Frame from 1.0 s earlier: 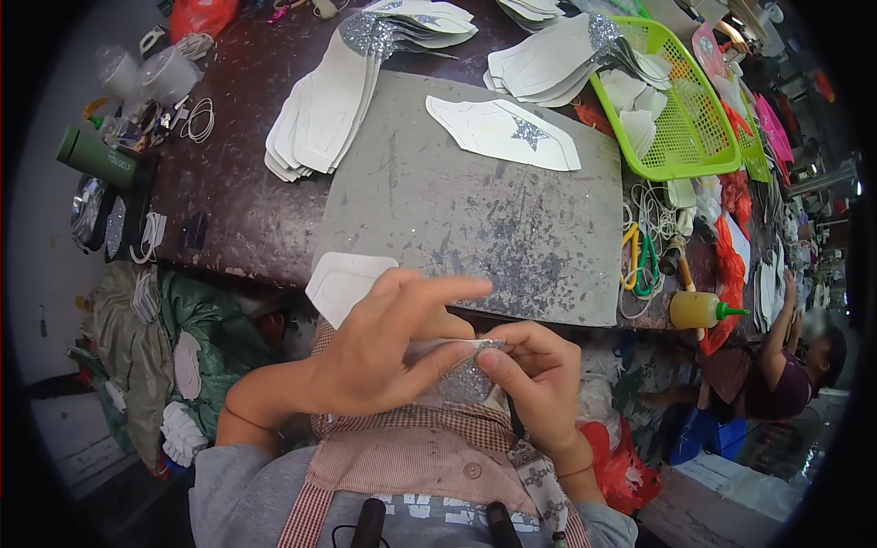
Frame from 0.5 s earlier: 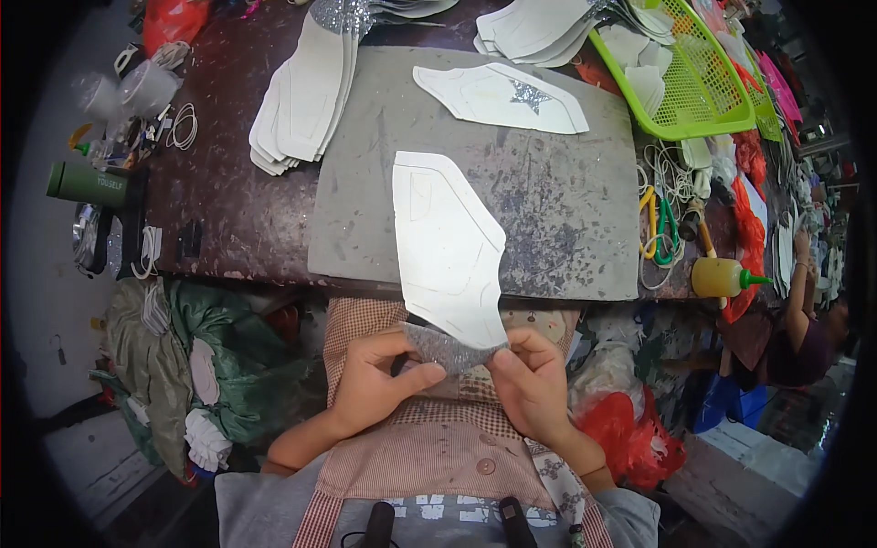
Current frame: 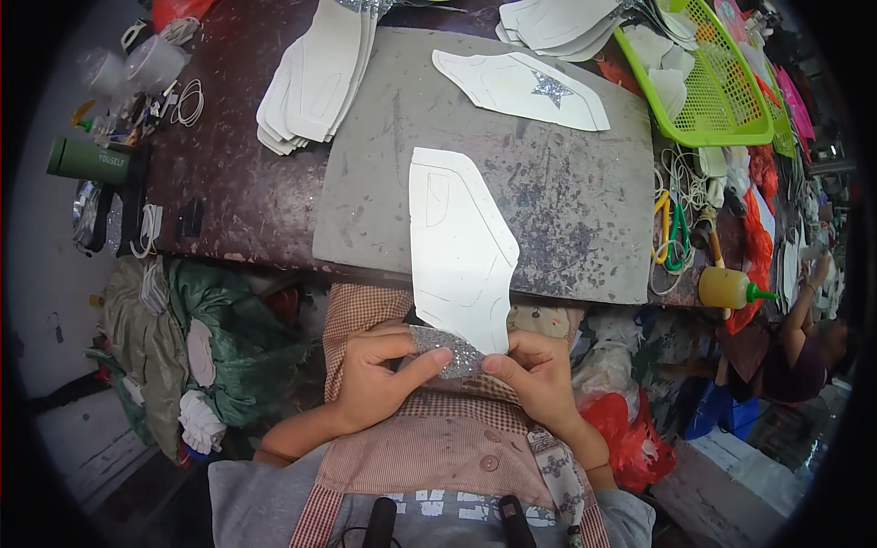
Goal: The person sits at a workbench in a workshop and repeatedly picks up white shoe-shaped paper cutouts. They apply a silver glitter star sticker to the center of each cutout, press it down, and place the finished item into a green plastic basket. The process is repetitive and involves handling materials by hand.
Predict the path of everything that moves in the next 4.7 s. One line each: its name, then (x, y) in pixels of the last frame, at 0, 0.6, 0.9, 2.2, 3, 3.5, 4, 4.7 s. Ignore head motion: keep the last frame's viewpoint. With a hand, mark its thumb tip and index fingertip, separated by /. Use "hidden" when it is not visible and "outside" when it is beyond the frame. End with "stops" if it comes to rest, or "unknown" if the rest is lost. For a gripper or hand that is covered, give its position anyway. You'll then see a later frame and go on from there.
silver glitter heel piece: (451, 352) (451, 360) (451, 359) (423, 332) (467, 446) (496, 398) (468, 339) (478, 358)
white shoe panel with glitter star: (523, 89) (523, 89) (523, 89) (548, 102) (535, 390) (527, 283) (401, 253) (414, 273)
left hand: (443, 357)/(435, 361) (440, 349)/(438, 349) (442, 346)/(443, 349) (367, 335)/(389, 316) (455, 442)/(455, 413) (462, 390)/(471, 366) (435, 387)/(437, 349) (444, 392)/(440, 351)
right hand: (483, 362)/(477, 354) (468, 358)/(460, 336) (471, 358)/(461, 338) (504, 75)/(506, 56) (488, 416)/(498, 409) (530, 348)/(547, 290) (466, 376)/(472, 343) (465, 373)/(477, 358)

